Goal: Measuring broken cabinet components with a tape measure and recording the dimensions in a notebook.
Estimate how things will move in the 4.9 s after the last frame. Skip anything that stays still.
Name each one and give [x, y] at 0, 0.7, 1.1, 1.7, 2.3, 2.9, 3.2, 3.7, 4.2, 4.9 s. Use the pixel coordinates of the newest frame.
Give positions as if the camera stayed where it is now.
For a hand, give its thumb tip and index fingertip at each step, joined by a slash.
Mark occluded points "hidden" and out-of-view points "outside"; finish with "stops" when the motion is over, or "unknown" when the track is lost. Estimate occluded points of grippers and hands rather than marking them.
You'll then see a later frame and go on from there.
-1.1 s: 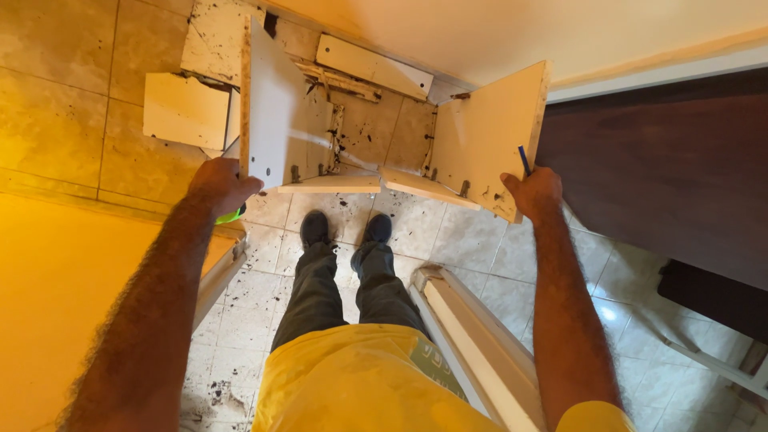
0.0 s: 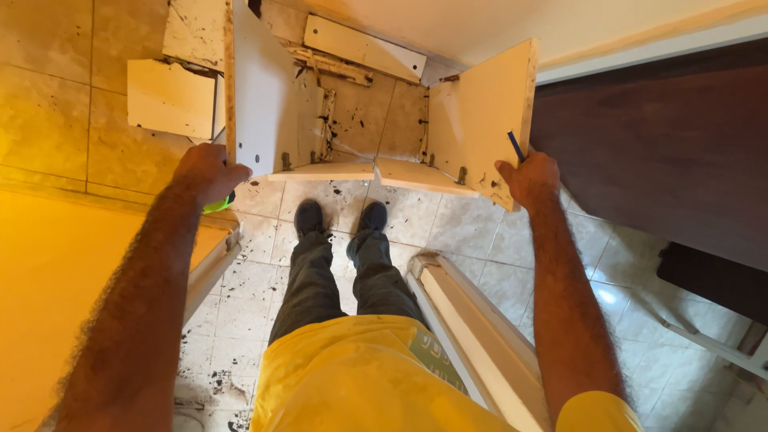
broken white cabinet: [378, 138] [386, 142] [377, 144] [392, 149] [392, 157] stops
green tape measure: [217, 203] [249, 202] [238, 202] [244, 199] [246, 199] [259, 215] [254, 218] [254, 217] [262, 204] [266, 207]
blue pen: [516, 148] [520, 155] [508, 152] [547, 150] [535, 181] [530, 185] stops
left hand: [249, 178]/[234, 173] [271, 175]/[258, 176] [253, 169]/[244, 169] [256, 166]/[246, 164] [266, 172]/[256, 166] [277, 185]/[267, 177] [276, 191]/[261, 186] [272, 188]/[259, 182] [279, 172]/[266, 168] [293, 175]/[270, 152]
right hand: [496, 166]/[516, 167] [499, 170]/[520, 175] [483, 173]/[509, 154] [521, 181]/[538, 173] [510, 207]/[525, 202] [508, 210]/[523, 203] [505, 208]/[519, 202] [504, 210]/[517, 203] [504, 208]/[519, 200] [495, 206]/[528, 196]

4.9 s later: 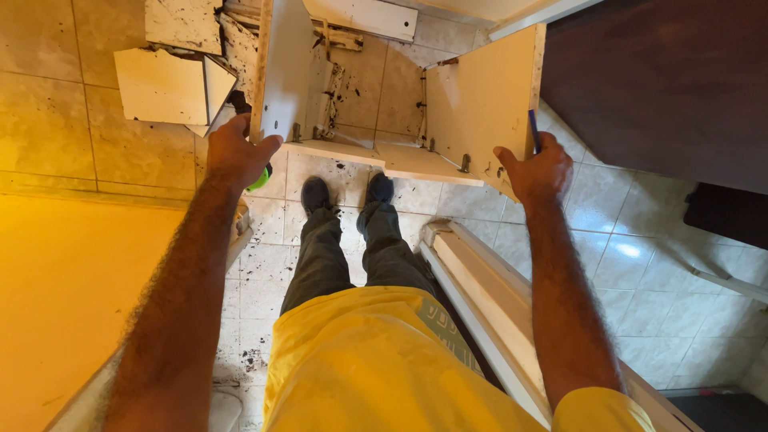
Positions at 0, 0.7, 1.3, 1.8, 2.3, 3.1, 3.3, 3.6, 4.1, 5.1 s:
green tape measure: [258, 178] [355, 295] [261, 235] [265, 189] [255, 151] [258, 148] [259, 148] [259, 147] [249, 230] outside
blue pen: [534, 130] [373, 270] [514, 221] [509, 200] [516, 198] [515, 198] [515, 198] [516, 199] [531, 227] [234, 331]
left hand: [281, 141]/[255, 120] [380, 309]/[375, 249] [278, 225]/[278, 217] [280, 175]/[278, 168] [268, 150]/[269, 143] [268, 145]/[269, 138] [268, 144]/[270, 137] [268, 144]/[270, 137] [258, 217]/[261, 215] outside
right hand: [498, 153]/[533, 138] [365, 291]/[360, 281] [486, 217]/[482, 214] [494, 190]/[499, 191] [498, 187]/[504, 191] [497, 186]/[500, 188] [497, 186]/[500, 189] [497, 186]/[500, 187] [500, 220]/[501, 214] [237, 339]/[240, 342]

